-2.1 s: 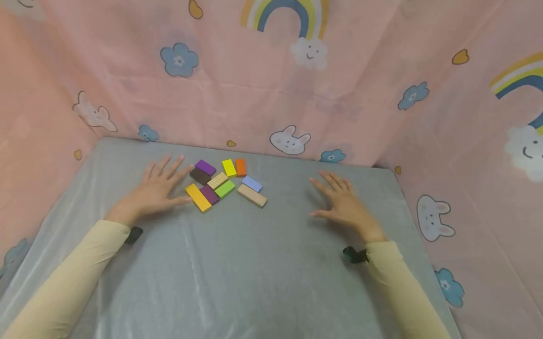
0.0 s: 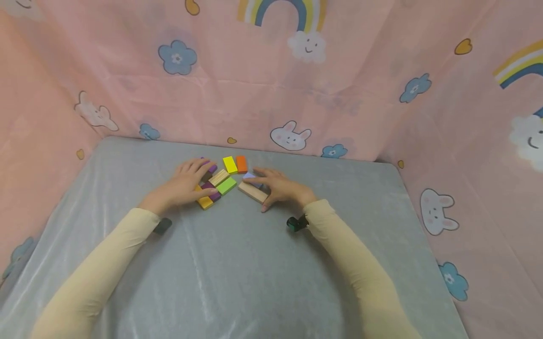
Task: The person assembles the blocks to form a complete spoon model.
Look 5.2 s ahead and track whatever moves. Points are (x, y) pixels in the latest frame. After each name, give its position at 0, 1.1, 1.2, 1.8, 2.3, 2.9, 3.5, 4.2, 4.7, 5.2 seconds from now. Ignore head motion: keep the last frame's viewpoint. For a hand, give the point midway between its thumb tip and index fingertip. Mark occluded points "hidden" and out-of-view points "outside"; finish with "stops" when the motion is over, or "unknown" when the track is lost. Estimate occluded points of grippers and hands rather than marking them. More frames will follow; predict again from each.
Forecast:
long plain wooden block: (253, 192) (251, 195) (251, 195) (254, 190) (268, 197) (288, 206) (292, 213) (291, 217) stops
short orange block: (242, 164) (242, 164) (242, 164) (242, 164) (242, 164) (242, 164) (241, 164) (245, 165) (250, 163) (252, 169)
right hand: (260, 195) (258, 196) (257, 195) (261, 190) (275, 196) (293, 207) (296, 214) stops

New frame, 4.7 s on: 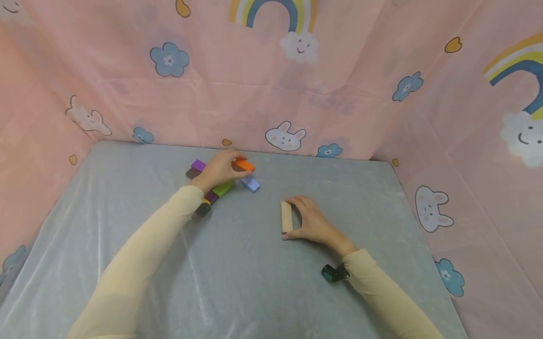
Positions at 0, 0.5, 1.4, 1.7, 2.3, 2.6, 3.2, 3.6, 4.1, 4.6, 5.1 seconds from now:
short orange block: (245, 165) (247, 171) (267, 176) (271, 179) (278, 183) (283, 186) (287, 193) (286, 195) stops
left hand: (256, 168) (259, 171) (275, 176) (277, 180) (283, 184) (288, 187) (288, 193) (289, 197) stops
right hand: (291, 218) (291, 219) (295, 230) stops

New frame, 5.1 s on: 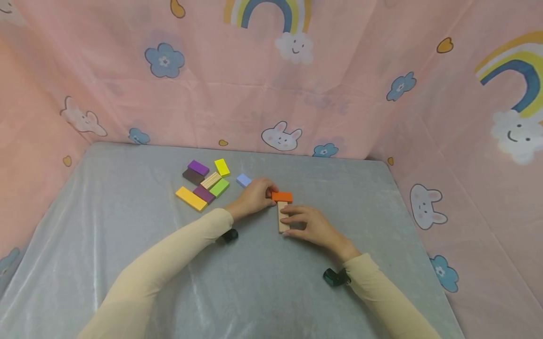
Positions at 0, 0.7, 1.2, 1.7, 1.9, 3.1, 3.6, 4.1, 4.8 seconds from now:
left hand: (284, 198) (284, 198) (278, 194) (234, 182) (214, 182) (193, 191) stops

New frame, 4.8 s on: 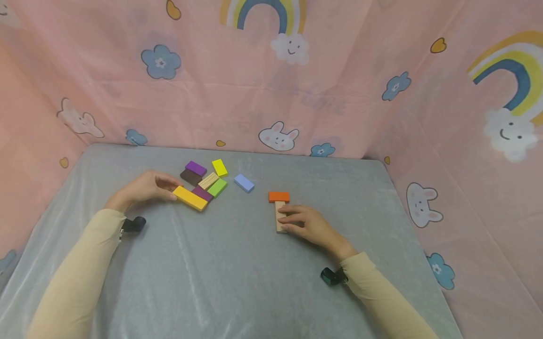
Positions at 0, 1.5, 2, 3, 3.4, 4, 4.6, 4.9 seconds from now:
long golden-yellow block: (190, 198) (264, 178) (277, 184) stops
left hand: (190, 192) (259, 179) (273, 183) (276, 185) (275, 186) (274, 187) stops

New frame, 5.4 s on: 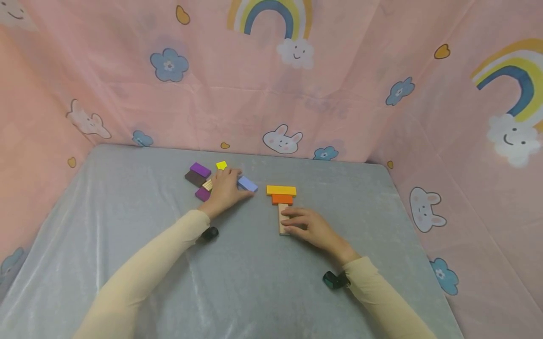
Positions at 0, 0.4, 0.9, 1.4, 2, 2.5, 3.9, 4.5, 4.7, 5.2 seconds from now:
light blue block: (248, 185) (248, 185) (247, 184) (247, 184) (260, 199) (273, 229) (286, 248) stops
left hand: (256, 182) (255, 186) (255, 187) (255, 186) (267, 201) (279, 230) (292, 248) stops

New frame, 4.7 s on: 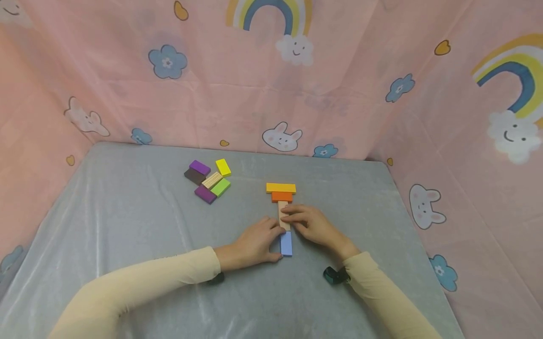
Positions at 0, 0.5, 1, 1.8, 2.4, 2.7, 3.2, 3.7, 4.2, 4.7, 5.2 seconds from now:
short bright yellow block: (223, 168) (223, 168) (223, 168) (223, 168) (223, 167) (223, 166) (223, 167) (223, 168) (227, 167) (244, 177) (268, 210)
left hand: (292, 243) (291, 244) (290, 232) (242, 169) (235, 164) (234, 164) (233, 167) (232, 168) (235, 167) (252, 179) (275, 210)

